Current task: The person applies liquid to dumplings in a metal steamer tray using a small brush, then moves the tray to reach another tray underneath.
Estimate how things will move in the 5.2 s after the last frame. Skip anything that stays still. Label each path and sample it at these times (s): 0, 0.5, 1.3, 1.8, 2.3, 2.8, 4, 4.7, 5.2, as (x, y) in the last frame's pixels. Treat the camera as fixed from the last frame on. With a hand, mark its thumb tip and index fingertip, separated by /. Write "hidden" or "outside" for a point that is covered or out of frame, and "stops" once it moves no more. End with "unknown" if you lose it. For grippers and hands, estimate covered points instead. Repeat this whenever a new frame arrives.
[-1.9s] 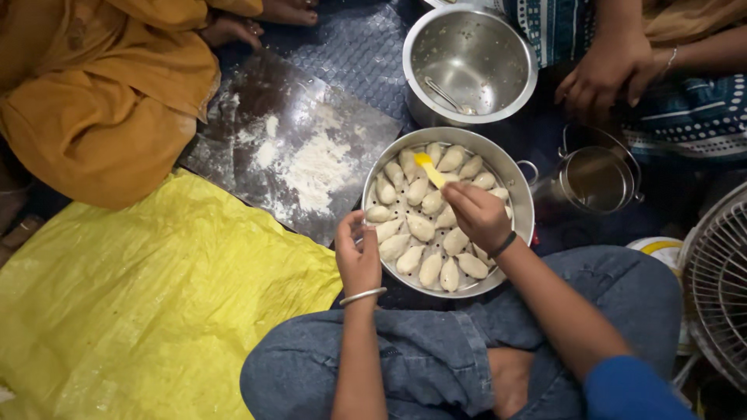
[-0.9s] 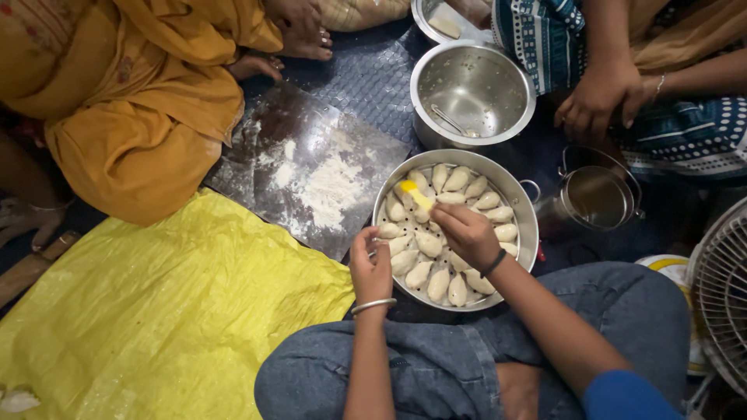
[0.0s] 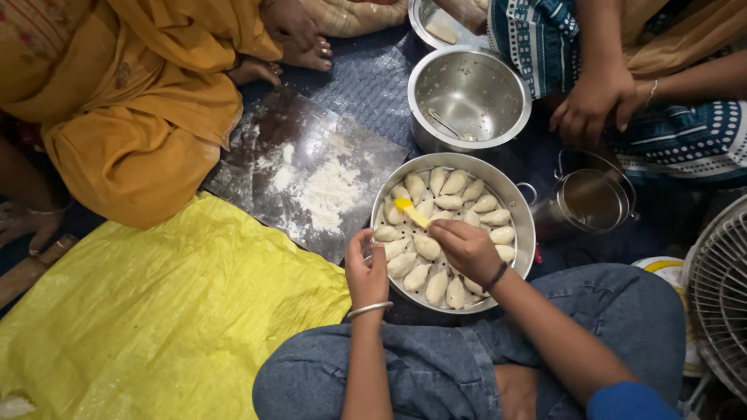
yellow basting brush: (420, 219) (413, 234) (409, 251) (426, 239) (412, 235) (398, 240) (416, 247) (423, 261) (486, 224)
right hand: (437, 237)/(429, 229) (425, 251)/(416, 241) (444, 273)/(423, 260) (470, 254)/(453, 240) (444, 257)/(431, 246) (406, 253)/(399, 238) (430, 243)/(424, 244) (438, 258)/(430, 255) (496, 227)/(490, 219)

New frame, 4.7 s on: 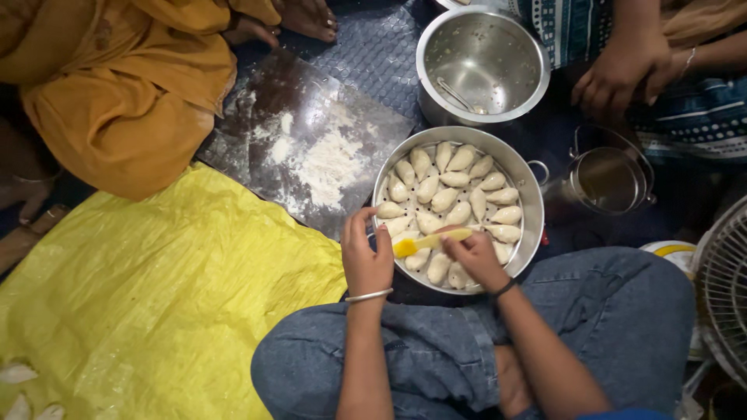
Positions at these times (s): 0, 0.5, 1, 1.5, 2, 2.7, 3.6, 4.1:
yellow basting brush: (432, 240) (501, 203) (600, 178) (604, 177) (628, 182) (614, 189) (441, 249) (463, 245)
right hand: (447, 238)/(439, 234) (511, 207)/(505, 198) (595, 177)/(602, 178) (602, 176)/(599, 174) (636, 178)/(626, 176) (644, 191)/(628, 188) (453, 241)/(449, 248) (474, 236)/(469, 236)

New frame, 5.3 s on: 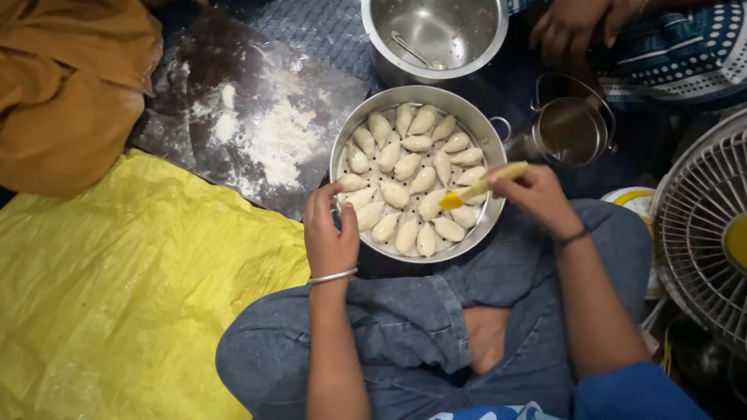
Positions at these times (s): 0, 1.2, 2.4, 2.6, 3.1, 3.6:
yellow basting brush: (483, 186) (449, 173) (595, 149) (592, 148) (597, 145) (578, 143)
metal steamer tray of dumplings: (418, 174) (415, 174) (254, 152) (95, 235) (128, 302) (111, 302)
left hand: (346, 205)/(337, 187) (356, 229)/(328, 216) (252, 261)/(251, 250) (138, 338)/(134, 307) (155, 344)/(163, 324) (165, 281)/(155, 270)
right hand: (493, 181)/(487, 178) (462, 170)/(459, 166) (613, 146)/(601, 143) (620, 140)/(609, 138) (615, 139)/(604, 140) (585, 136)/(577, 135)

